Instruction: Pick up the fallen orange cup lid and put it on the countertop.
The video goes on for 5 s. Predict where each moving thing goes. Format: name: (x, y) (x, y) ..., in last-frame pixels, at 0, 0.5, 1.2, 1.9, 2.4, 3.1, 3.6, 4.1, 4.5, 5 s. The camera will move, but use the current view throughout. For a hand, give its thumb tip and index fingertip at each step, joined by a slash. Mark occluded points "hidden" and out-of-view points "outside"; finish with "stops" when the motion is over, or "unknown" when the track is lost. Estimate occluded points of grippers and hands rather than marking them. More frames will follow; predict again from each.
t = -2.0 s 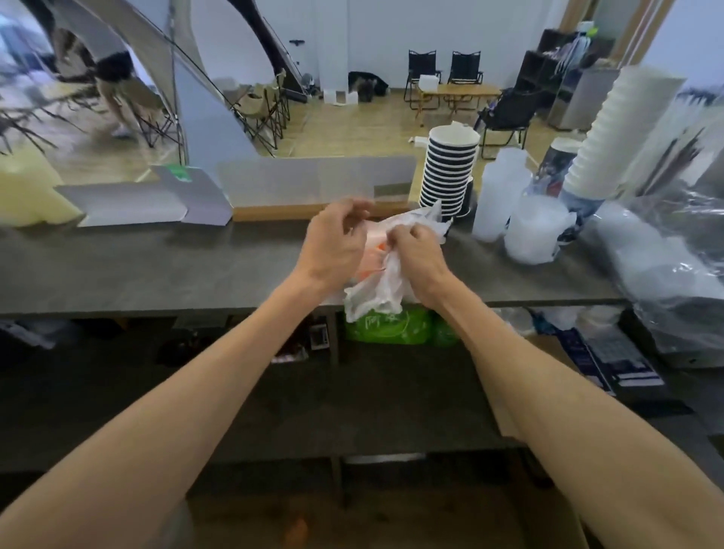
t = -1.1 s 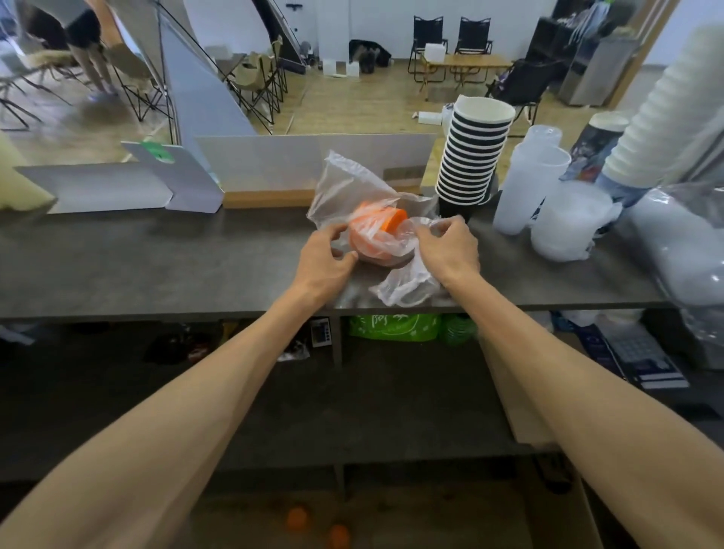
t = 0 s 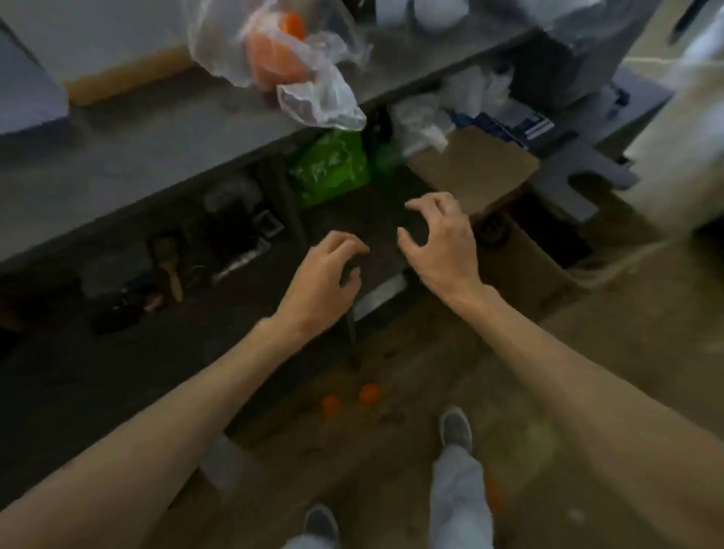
orange cup lid: (493, 496) (493, 496) (488, 496) (409, 424) (362, 400) (384, 418) (403, 333) (208, 93) (215, 92) (218, 89)
orange cup lid: (370, 394) (370, 394) (370, 394) (370, 394) (366, 392) (381, 420) (398, 338) (207, 101) (214, 99) (223, 100)
orange cup lid: (331, 404) (331, 404) (331, 404) (331, 404) (329, 404) (351, 427) (359, 369) (148, 129) (167, 110) (164, 113)
left hand: (357, 271)/(368, 248) (440, 451)/(445, 435) (427, 456)/(439, 456) (377, 436)/(385, 426) (334, 423)/(341, 402) (346, 442)/(361, 416) (375, 400)/(371, 333) (184, 154)/(116, 91) (187, 134)/(143, 100) (136, 322)/(131, 295)
right hand: (399, 230)/(408, 207) (511, 487)/(521, 472) (481, 511)/(488, 489) (410, 438)/(405, 416) (367, 412)/(358, 387) (388, 433)/(380, 400) (398, 371)/(389, 296) (199, 129)/(200, 42) (198, 121)/(221, 62) (186, 322)/(156, 295)

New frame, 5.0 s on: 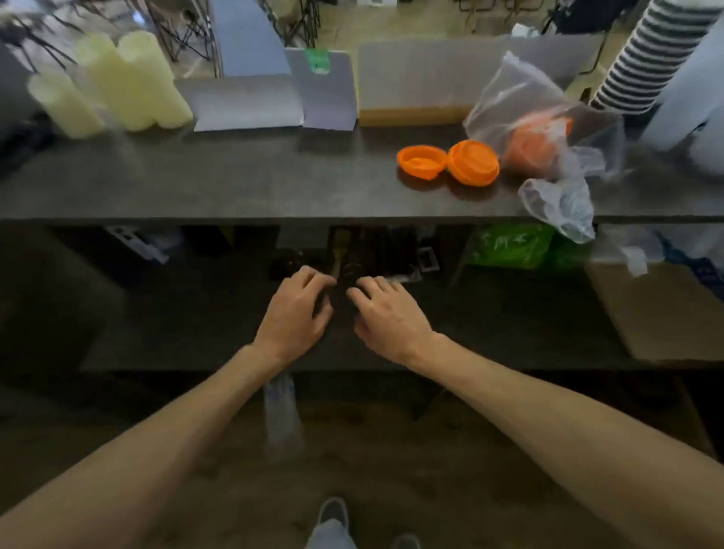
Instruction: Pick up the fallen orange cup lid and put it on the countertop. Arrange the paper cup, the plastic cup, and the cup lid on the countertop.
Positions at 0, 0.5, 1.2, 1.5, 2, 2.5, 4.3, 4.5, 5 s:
narrow plastic bag of white lids: (282, 413) (282, 413) (266, 382) (258, 383) (242, 435) (370, 437) outside outside outside
left hand: (329, 305)/(335, 285) (234, 425)/(242, 411) (269, 442)/(276, 423) (251, 462)/(267, 452) (259, 440)/(259, 411) (384, 453)/(375, 458) outside outside outside
right hand: (357, 323)/(348, 292) (269, 431)/(269, 410) (282, 409)/(295, 398) (268, 423)/(279, 418) (245, 455)/(246, 452) (377, 423)/(375, 411) outside outside outside

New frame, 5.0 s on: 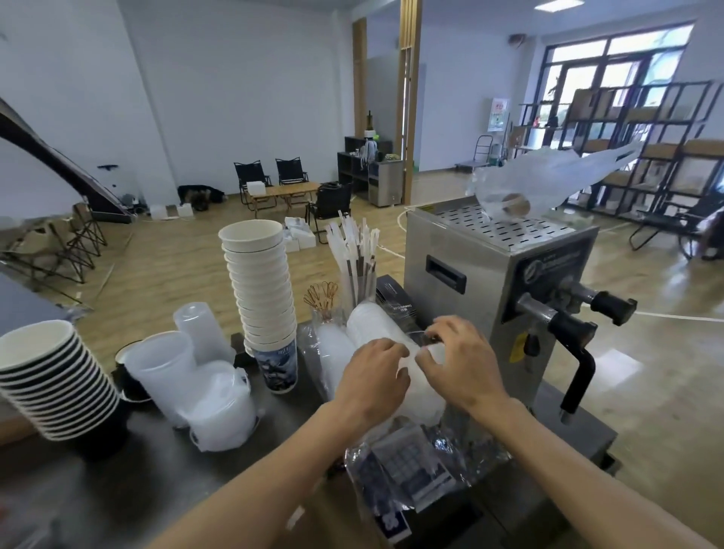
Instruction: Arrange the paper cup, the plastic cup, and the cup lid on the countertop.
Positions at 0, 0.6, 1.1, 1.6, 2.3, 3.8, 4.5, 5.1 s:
narrow plastic bag of white lids: (419, 391) (391, 388) stops
stack of black paper cups: (62, 387) (62, 387) (62, 386) (91, 384) outside (118, 320) (115, 333) (101, 332)
stack of translucent white lids: (219, 408) (219, 408) (219, 408) (219, 408) (219, 408) (219, 408) (219, 408) (206, 399)
left hand: (406, 362)/(409, 345) (48, 469)/(65, 447) outside (82, 445)/(52, 403) outside (99, 302)/(86, 260) (108, 313)/(95, 269) (93, 386)/(67, 344)
right hand: (418, 348)/(425, 338) (67, 454)/(79, 437) (36, 459)/(53, 439) (71, 458)/(101, 402) outside (87, 361)/(129, 348) (100, 378)/(140, 351) (173, 428)/(223, 370)

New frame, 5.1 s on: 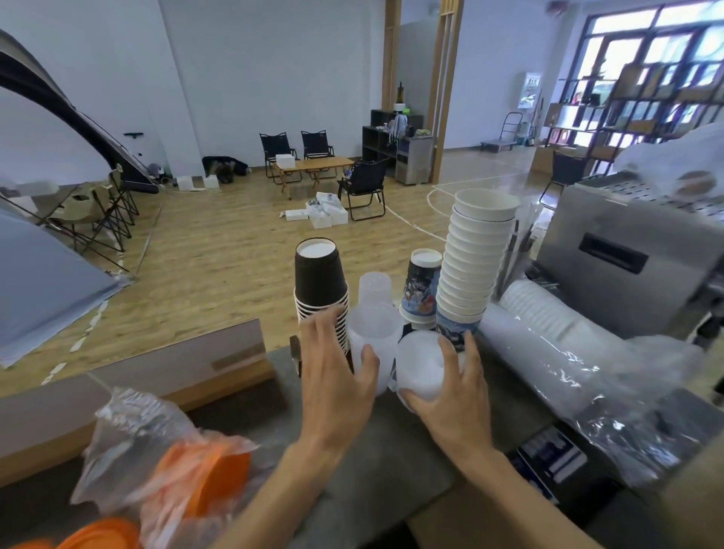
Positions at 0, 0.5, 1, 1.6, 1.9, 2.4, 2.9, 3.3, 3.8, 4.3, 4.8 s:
stack of translucent white lids: (423, 367) (470, 395) (371, 419) (316, 413) stops
frosted plastic cup: (374, 337) (374, 337) (374, 337) (374, 337) (386, 341) (413, 300) (381, 232) (374, 291) (376, 300) stops
clear plastic cup sleeve: (594, 413) (594, 413) (594, 413) (594, 413) (594, 413) (594, 413) (594, 413) (594, 413) (594, 413) (594, 413) (593, 387)
left hand: (367, 348)/(343, 307) (456, 426)/(455, 398) (349, 453)/(345, 424) (340, 394)/(301, 354) (385, 353)/(378, 310) (380, 317)/(356, 277) (408, 297)/(370, 268) (400, 336)/(359, 316) (426, 344)/(402, 326) (572, 378)/(563, 375) (616, 404)/(586, 366)
right hand: (398, 392)/(440, 339) (465, 429)/(483, 375) (376, 462)/(384, 389) (392, 389)/(397, 358) (367, 378)/(385, 355) (432, 333)/(453, 290) (380, 215)/(384, 180) (368, 277)/(369, 250) (405, 305)/(402, 273) (555, 353)/(547, 335) (629, 435)/(608, 413)

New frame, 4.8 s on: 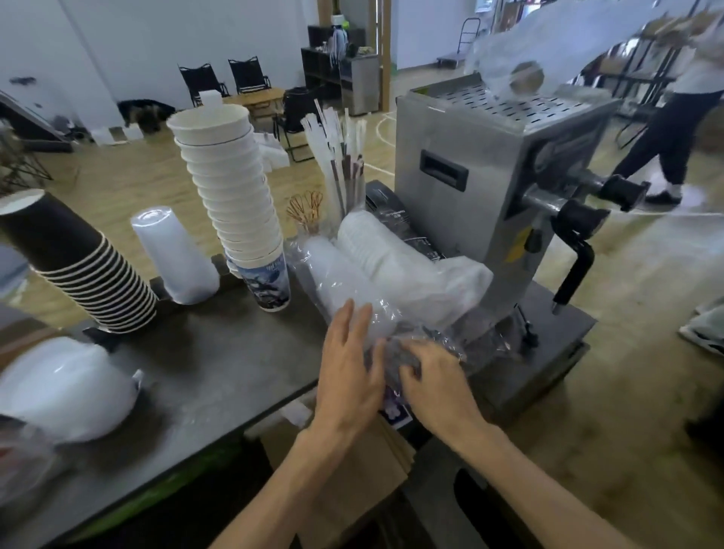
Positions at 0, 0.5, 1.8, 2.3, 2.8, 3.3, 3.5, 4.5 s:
tall stack of frosted plastic cups: (345, 285) (345, 285) (369, 326) (351, 306) (352, 308) (350, 317) (367, 327) outside
clear plastic cup sleeve: (379, 319) (377, 309) (368, 318) (359, 321) (362, 313) (354, 313) (369, 321) (379, 308)
left hand: (382, 336)/(364, 299) (370, 330)/(366, 302) (380, 377)/(367, 336) (413, 379)/(373, 337) (412, 373)/(361, 338) (399, 370)/(359, 339) (411, 365)/(361, 343) outside
right hand: (405, 363)/(391, 344) (367, 325)/(377, 319) (371, 375)/(416, 330) (371, 333)/(376, 306) (361, 296)/(352, 293) (348, 318)/(350, 319) (367, 323)/(361, 306) outside

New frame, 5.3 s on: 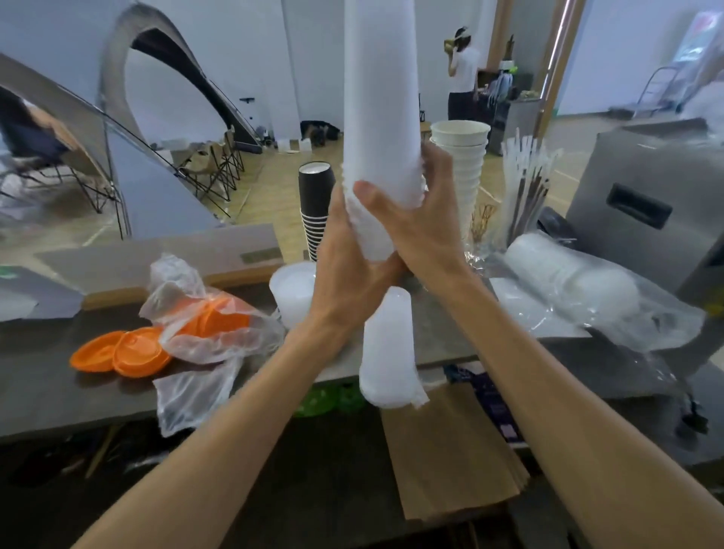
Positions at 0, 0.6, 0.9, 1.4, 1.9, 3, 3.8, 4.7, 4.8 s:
tall stack of frosted plastic cups: (382, 125) (377, 133) (374, 112) (369, 90) (372, 170) (373, 178) stops
short stack of frosted plastic cups: hidden hidden hidden hidden hidden (296, 458) (325, 483) (367, 291) (369, 220)
left hand: (423, 241)/(364, 185) (394, 204)/(354, 162) (393, 181)/(348, 137) (381, 168)/(348, 132) (388, 228)/(351, 208) (369, 360)/(369, 305) (300, 488)/(320, 454) (375, 347)/(344, 293) (379, 277)/(341, 232)
right hand: (358, 185)/(415, 145) (355, 166)/(398, 135) (355, 141)/(396, 110) (350, 127)/(388, 100) (359, 207)/(392, 185) (358, 312)/(356, 301) (333, 508)/(346, 478) (362, 278)/(384, 232) (364, 201)/(383, 164)

